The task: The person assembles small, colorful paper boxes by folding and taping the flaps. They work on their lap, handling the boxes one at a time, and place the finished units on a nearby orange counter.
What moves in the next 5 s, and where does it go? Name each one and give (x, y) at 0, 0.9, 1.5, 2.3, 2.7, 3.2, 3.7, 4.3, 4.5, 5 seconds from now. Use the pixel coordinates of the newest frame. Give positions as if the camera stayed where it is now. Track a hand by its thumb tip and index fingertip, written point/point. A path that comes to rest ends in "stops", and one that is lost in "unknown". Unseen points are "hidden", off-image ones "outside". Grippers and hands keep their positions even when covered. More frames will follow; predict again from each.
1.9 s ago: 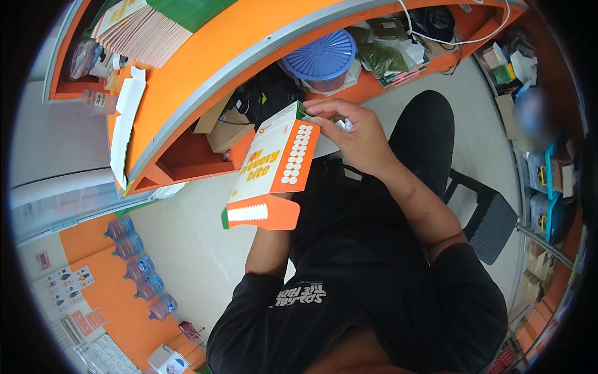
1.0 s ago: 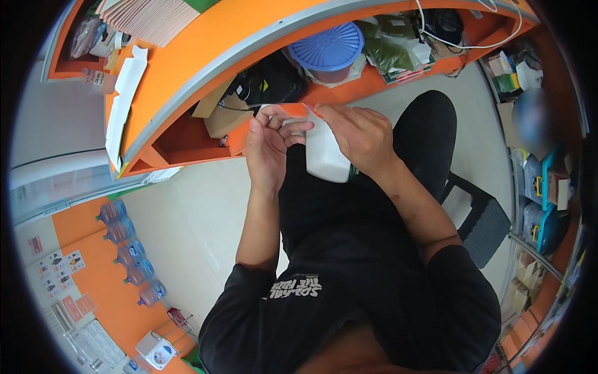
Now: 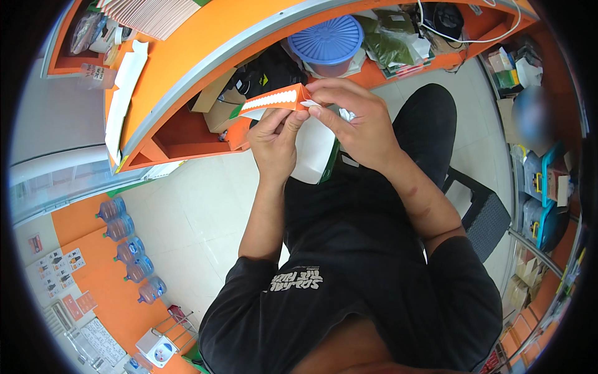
colorful paper food box: (304, 126) (299, 118) (286, 109) (320, 106) (318, 111) (313, 91) (305, 97) (302, 92) (320, 100) (318, 123)
small white glue tube: (346, 114) (346, 112) (347, 108) (350, 122) (348, 124) (346, 121) (336, 126) (343, 101) hidden hidden
left hand: (303, 111)/(300, 98) (303, 107)/(300, 98) (321, 110)/(310, 86) (295, 101)/(294, 110) (295, 106)/(293, 113) (306, 118)/(304, 109) (300, 132)/(305, 125) (302, 112)/(281, 90) (297, 105)/(298, 94) (278, 74)/(290, 76)
right hand: (316, 110)/(311, 97) (316, 104)/(311, 94) (317, 99)/(319, 91) (321, 133)/(316, 120) (325, 122)/(325, 114) (320, 115)/(322, 110) (315, 128)/(317, 121) (315, 102)/(309, 100) (304, 112)/(297, 108) (332, 51)/(326, 64)

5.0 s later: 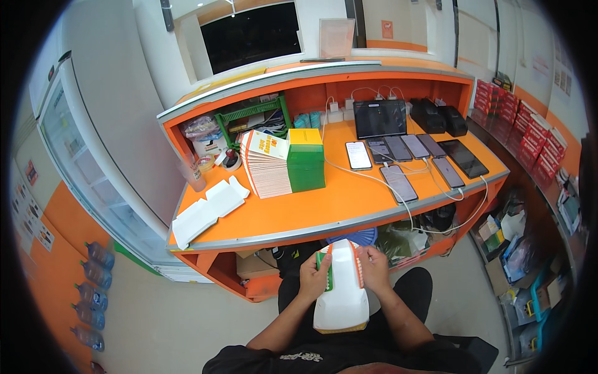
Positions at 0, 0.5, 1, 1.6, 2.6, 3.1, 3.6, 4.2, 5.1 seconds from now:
colorful paper food box: (342, 288) (329, 274) (315, 267) (304, 249) (288, 130) (281, 146) (292, 144) (293, 155) (284, 145)
left hand: (328, 255)/(332, 258) (313, 233)/(324, 241) (306, 227)/(310, 241) (265, 213)/(281, 219) (257, 103)/(256, 107) (252, 134)/(249, 132) (285, 148)/(289, 142) (288, 154)/(288, 144) (201, 237)/(196, 229)
right hand: (360, 248)/(354, 255) (344, 229)/(349, 246) (325, 223)/(333, 235) (326, 235)/(320, 239) (322, 140)/(308, 103) (286, 136)/(298, 125) (286, 122)/(305, 124) (281, 134)/(298, 133) (284, 123)/(299, 122)

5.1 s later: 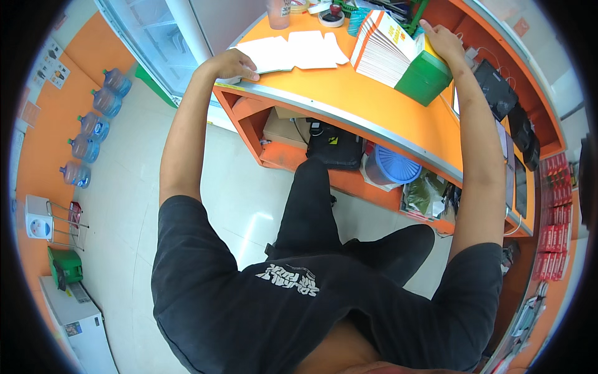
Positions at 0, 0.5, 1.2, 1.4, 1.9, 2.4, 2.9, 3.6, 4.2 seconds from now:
colorful paper food box: (288, 52) (279, 57) (285, 66) (412, 142) (460, 220) (444, 260) (431, 240) (438, 223) (424, 219)
small white glue tube: hidden hidden hidden hidden hidden (416, 247) hidden hidden (418, 219)
left hand: (258, 80)/(253, 68) (255, 58)/(250, 57) (254, 76)/(247, 68) (328, 134)/(325, 127) (403, 226)/(406, 219) (410, 228)/(405, 224) (401, 211)/(396, 209) (407, 200)/(403, 200) (403, 204)/(400, 204)
right hand: (422, 20)/(432, 29) (329, 46)/(328, 37) (316, 92)/(311, 76) (374, 167)/(375, 151) (412, 234)/(417, 230) (416, 238)/(420, 231) (404, 219)/(402, 217) (411, 209)/(415, 205) (408, 213)/(407, 208)

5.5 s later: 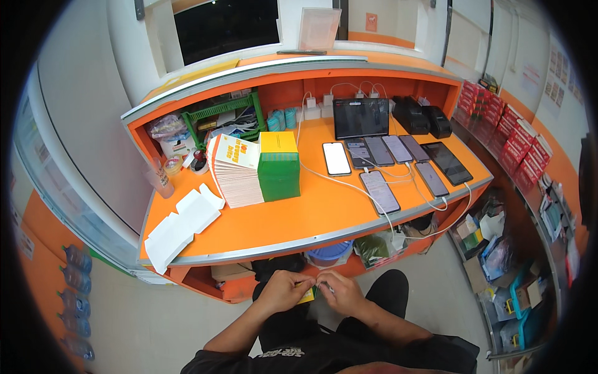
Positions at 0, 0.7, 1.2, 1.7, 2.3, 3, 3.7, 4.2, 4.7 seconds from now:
colorful paper food box: (310, 294) (296, 315) (307, 332) (320, 329) (314, 313) (315, 264) (318, 283) (311, 278) (310, 270)
small white glue tube: (331, 290) hidden hidden hidden (340, 295) (336, 290) (343, 290) (339, 297) (330, 295)
left hand: (312, 282)/(312, 279) (294, 299)/(301, 302) (298, 322)/(308, 326) (302, 327)/(310, 330) (292, 314)/(299, 308) (305, 269)/(308, 268) (316, 284)/(315, 278) (320, 288)/(319, 281) (310, 276)/(306, 269)
right hand: (320, 286)/(320, 280) (313, 309)/(310, 303) (322, 328)/(314, 325) (320, 334)/(318, 328) (326, 305)/(323, 302) (319, 288)/(328, 275) (331, 285)/(329, 280) (328, 290)/(327, 285) (319, 291)/(328, 286)

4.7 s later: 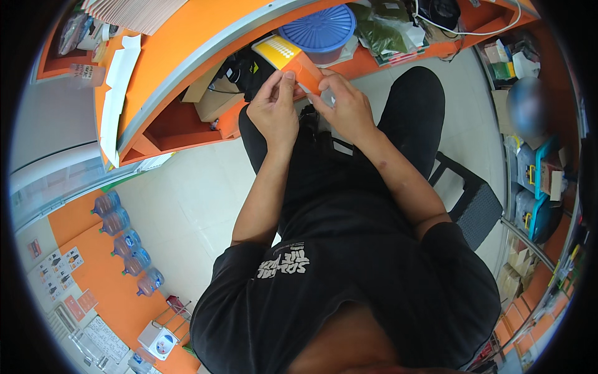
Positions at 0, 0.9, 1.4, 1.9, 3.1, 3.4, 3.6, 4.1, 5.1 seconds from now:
colorful paper food box: (290, 65) (299, 73) (309, 96) (313, 98) (278, 116) (283, 107) (279, 107) (284, 106) (274, 116)
small white glue tube: (331, 99) (362, 76) (376, 76) (365, 96) hidden hidden hidden (340, 100) (342, 103)
left hand: (290, 74)/(285, 66) (331, 90)/(328, 78) (327, 101)/(324, 102) (329, 103)/(330, 96) (305, 103)/(305, 100) (287, 94)/(293, 89) (300, 95)/(299, 87) (297, 98)/(302, 88) (305, 100)/(305, 95)
right hand: (311, 96)/(324, 86) (341, 67)/(343, 70) (355, 77)/(359, 75) (342, 98)/(343, 94) (315, 116)/(316, 88) (321, 97)/(325, 87) (321, 92)/(320, 87) (312, 95)/(310, 85) (318, 98)/(317, 91)

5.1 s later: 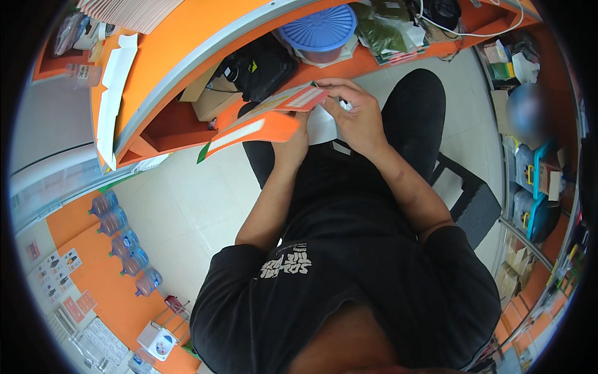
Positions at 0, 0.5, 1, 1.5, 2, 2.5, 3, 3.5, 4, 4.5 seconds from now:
colorful paper food box: (276, 117) (273, 118) (277, 98) (303, 71) (303, 108) (304, 115) (290, 103) (308, 104) (332, 138) (308, 110)
small white glue tube: (345, 105) (344, 103) (336, 115) (338, 111) (339, 106) (342, 100) (342, 97) (354, 87) (341, 90) (337, 123)
left hand: (307, 101)/(307, 95) (304, 106)/(302, 97) (309, 102)/(309, 93) (326, 115)/(328, 107) (275, 84)/(280, 79) (305, 97)/(305, 88) (304, 94)/(305, 91) (337, 134)/(337, 105) (324, 129)/(318, 120) (283, 98)/(281, 103)
right hand: (321, 99)/(320, 92) (321, 103)/(317, 97) (320, 108)/(314, 103) (308, 103)/(315, 70) (320, 100)/(314, 88) (314, 93)/(314, 80) (313, 96)/(311, 84) (333, 75)/(334, 70) (309, 89)/(307, 88) (314, 122)/(315, 114)

